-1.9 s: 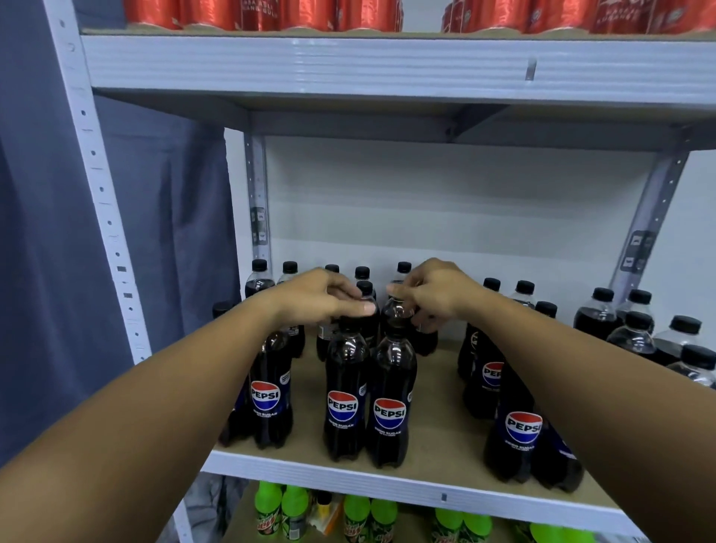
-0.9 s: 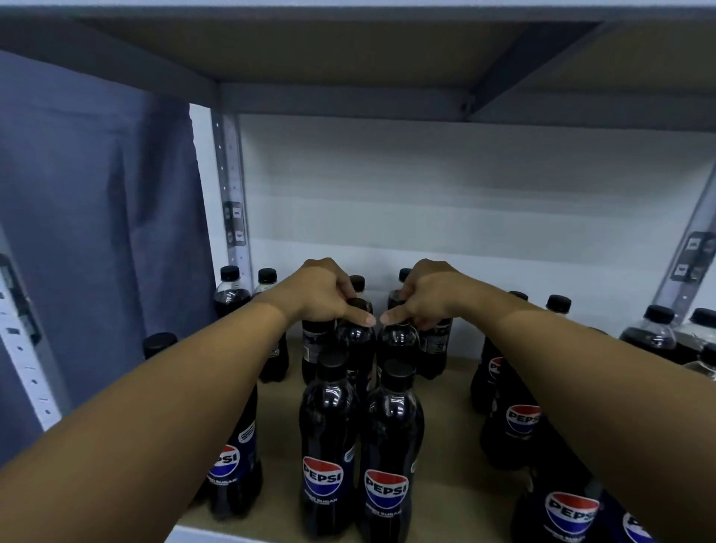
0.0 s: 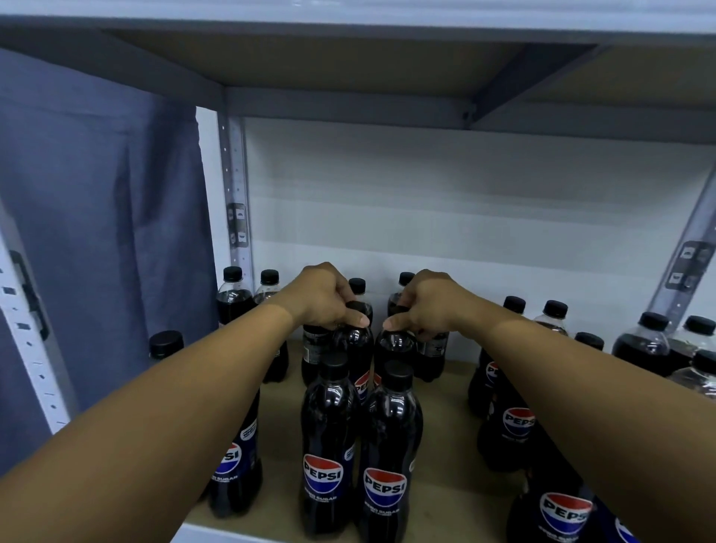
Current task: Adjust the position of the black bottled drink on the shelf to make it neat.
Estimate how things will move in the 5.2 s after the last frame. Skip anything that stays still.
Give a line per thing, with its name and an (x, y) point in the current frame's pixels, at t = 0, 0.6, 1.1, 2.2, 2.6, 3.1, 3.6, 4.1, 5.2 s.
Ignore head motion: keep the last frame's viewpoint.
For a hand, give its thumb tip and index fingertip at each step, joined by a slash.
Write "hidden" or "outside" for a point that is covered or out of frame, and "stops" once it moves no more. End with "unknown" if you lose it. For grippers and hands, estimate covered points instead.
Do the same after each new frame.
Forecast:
black Pepsi bottle: (396, 347) (395, 348) (394, 349) (390, 370) stops
black Pepsi bottle: (234, 302) (234, 302) (234, 302) (234, 302) (224, 322) (223, 323) (228, 327) (231, 329) (213, 341)
black Pepsi bottle: (275, 356) (275, 356) (275, 356) (275, 356) (269, 324) (268, 325) (272, 328) (271, 329) (259, 335)
left hand: (369, 323)/(359, 307) (360, 325)/(361, 311) (360, 329)/(361, 323) (250, 271)/(245, 257) (244, 276)/(233, 269) (244, 280)/(234, 272) (242, 284)/(240, 274) (245, 287)/(243, 271) (225, 316)/(211, 312)
right hand: (382, 329)/(405, 324) (384, 335)/(391, 319) (381, 338)/(396, 334) (268, 280)/(281, 262) (256, 282)/(276, 274) (258, 288)/(277, 278) (270, 287)/(275, 280) (261, 293)/(274, 278) (249, 320)/(259, 310)

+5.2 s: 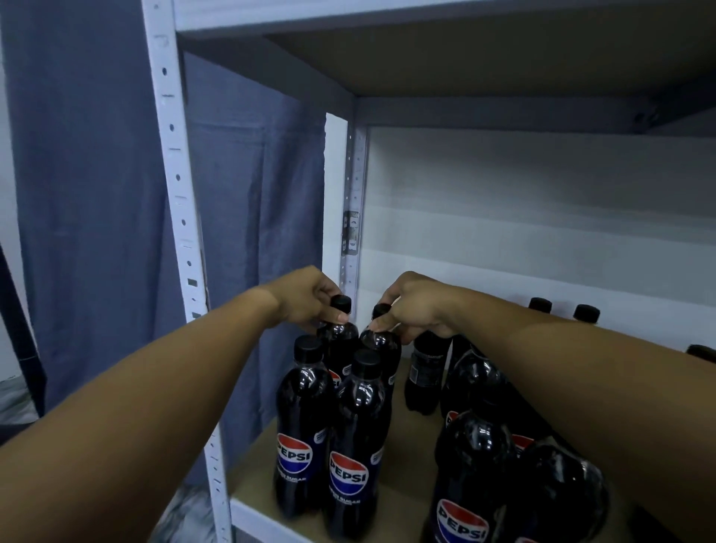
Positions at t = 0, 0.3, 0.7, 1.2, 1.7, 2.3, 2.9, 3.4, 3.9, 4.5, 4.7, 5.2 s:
black Pepsi bottle: (338, 349) (338, 353) (339, 354) (360, 326) stops
black Pepsi bottle: (383, 349) (382, 353) (383, 358) (401, 387) stops
black Pepsi bottle: hidden hidden hidden hidden (429, 359) (427, 357) (427, 358) (428, 358) (434, 355) (476, 351) (476, 350) (472, 344)
black Pepsi bottle: (463, 339) (463, 339) (463, 339) (463, 339) (483, 333) (481, 336) (482, 335) (486, 339) (496, 351) (534, 357) (539, 357) (534, 348)
left hand: (348, 324)/(333, 319) (341, 325)/(339, 320) (341, 326)/(343, 318) (377, 276)/(375, 265) (451, 299)/(431, 295) (446, 305)/(437, 298) (451, 307)/(436, 299) (444, 312)/(444, 303) (459, 315)/(462, 307) (497, 325)/(498, 317) (511, 316)/(506, 318) (563, 303)/(537, 298)
right hand: (371, 332)/(379, 322) (368, 336)/(377, 321) (364, 341)/(374, 327) (424, 276)/(436, 272) (462, 313)/(483, 306) (469, 316)/(475, 308) (468, 319)/(480, 309) (475, 320)/(481, 308) (487, 329)/(493, 320) (532, 345)/(531, 325) (532, 340)/(534, 327) (573, 310)/(601, 311)

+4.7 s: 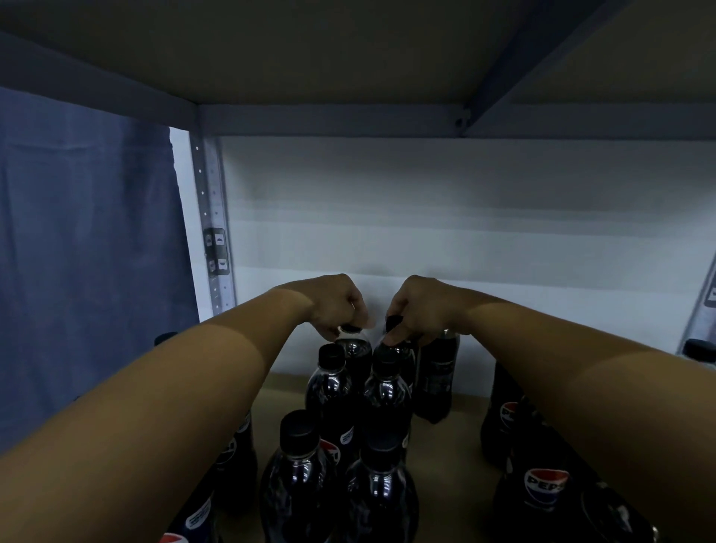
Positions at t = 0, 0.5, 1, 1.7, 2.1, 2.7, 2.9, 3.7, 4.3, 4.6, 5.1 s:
black Pepsi bottle: (403, 337) (407, 333) (409, 334) (408, 332) (408, 334) (367, 324) (320, 354) (224, 342) (215, 344) stops
black Pepsi bottle: (435, 372) (437, 363) (438, 362) (436, 363) (437, 365) (400, 321) (365, 325) (263, 367) (252, 372) stops
left hand: (368, 322)/(367, 323) (419, 300)/(401, 299) (413, 312)/(401, 300) (407, 310)/(410, 297) (413, 315)/(411, 298) (361, 312)/(365, 302) (326, 313)/(331, 301) (226, 320)/(239, 310) (214, 327)/(233, 311) stops
right hand: (385, 344)/(391, 330) (429, 306)/(453, 303) (439, 317)/(450, 307) (428, 316)/(435, 304) (434, 324)/(438, 306) (396, 319)/(392, 311) (355, 315)/(356, 307) (256, 325)/(266, 312) (247, 330)/(258, 317) (259, 340)/(262, 319) (260, 335)/(265, 315)

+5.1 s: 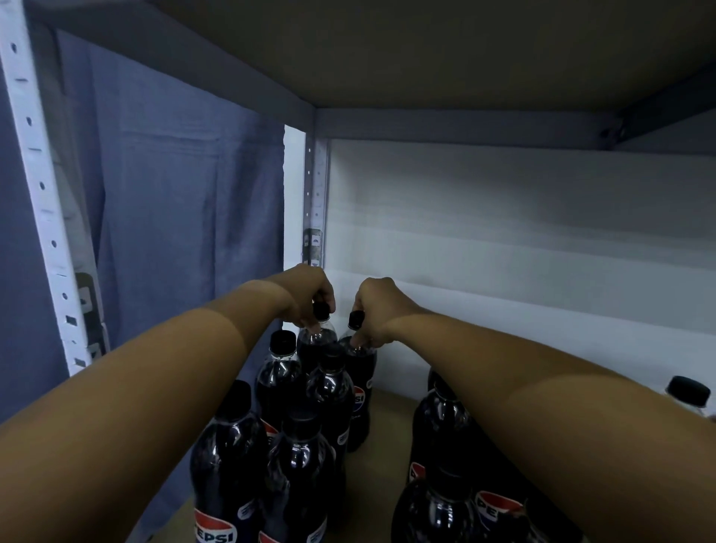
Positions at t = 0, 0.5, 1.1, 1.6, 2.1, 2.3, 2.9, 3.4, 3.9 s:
black Pepsi bottle: (442, 374) (442, 374) (454, 376) (454, 373) (463, 370) stops
black Pepsi bottle: (317, 343) (322, 329) stops
black Pepsi bottle: (358, 381) (389, 391) stops
black Pepsi bottle: (684, 480) (684, 480) (684, 480) (684, 480) (684, 480) (684, 480) outside outside outside
left hand: (311, 329)/(328, 312) (319, 329)/(339, 298) (460, 369)/(472, 340) (451, 363)/(460, 340) (482, 355)/(486, 318) (564, 340)/(553, 308) outside/(712, 371) (689, 419)/(692, 383) (678, 417)/(680, 369)
right hand: (358, 343)/(362, 323) (359, 339)/(367, 302) (527, 403)/(505, 366) (521, 390)/(498, 356) (522, 382)/(507, 333) (600, 367)/(583, 324) outside/(710, 372) outside outside/(701, 374)

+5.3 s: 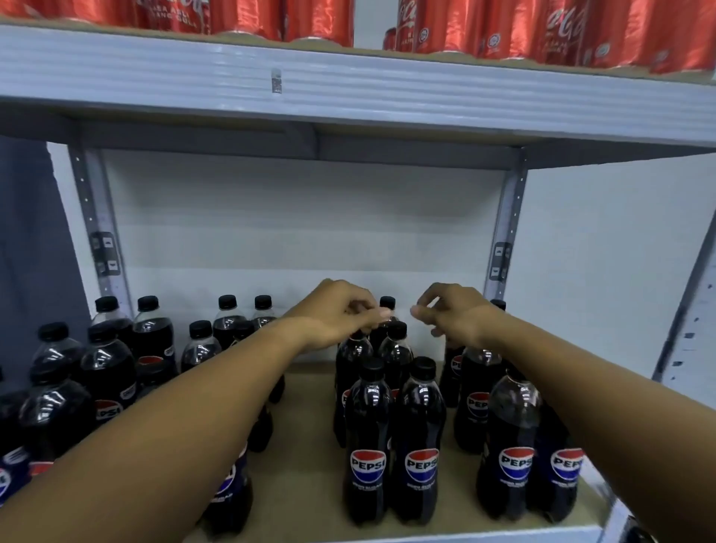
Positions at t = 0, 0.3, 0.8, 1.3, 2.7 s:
black Pepsi bottle: (368, 448) (367, 450) (353, 452) (350, 443) hidden
black Pepsi bottle: (420, 448) (418, 449) (403, 448) (391, 437) (391, 437)
left hand: (392, 316)/(384, 321) (389, 412)/(386, 379) (374, 412)/(379, 376) (453, 288)/(445, 278) (472, 304)/(486, 281)
right hand: (407, 308)/(418, 307) (415, 404)/(401, 370) (404, 403)/(388, 363) (486, 282)/(484, 274) (501, 309)/(483, 282)

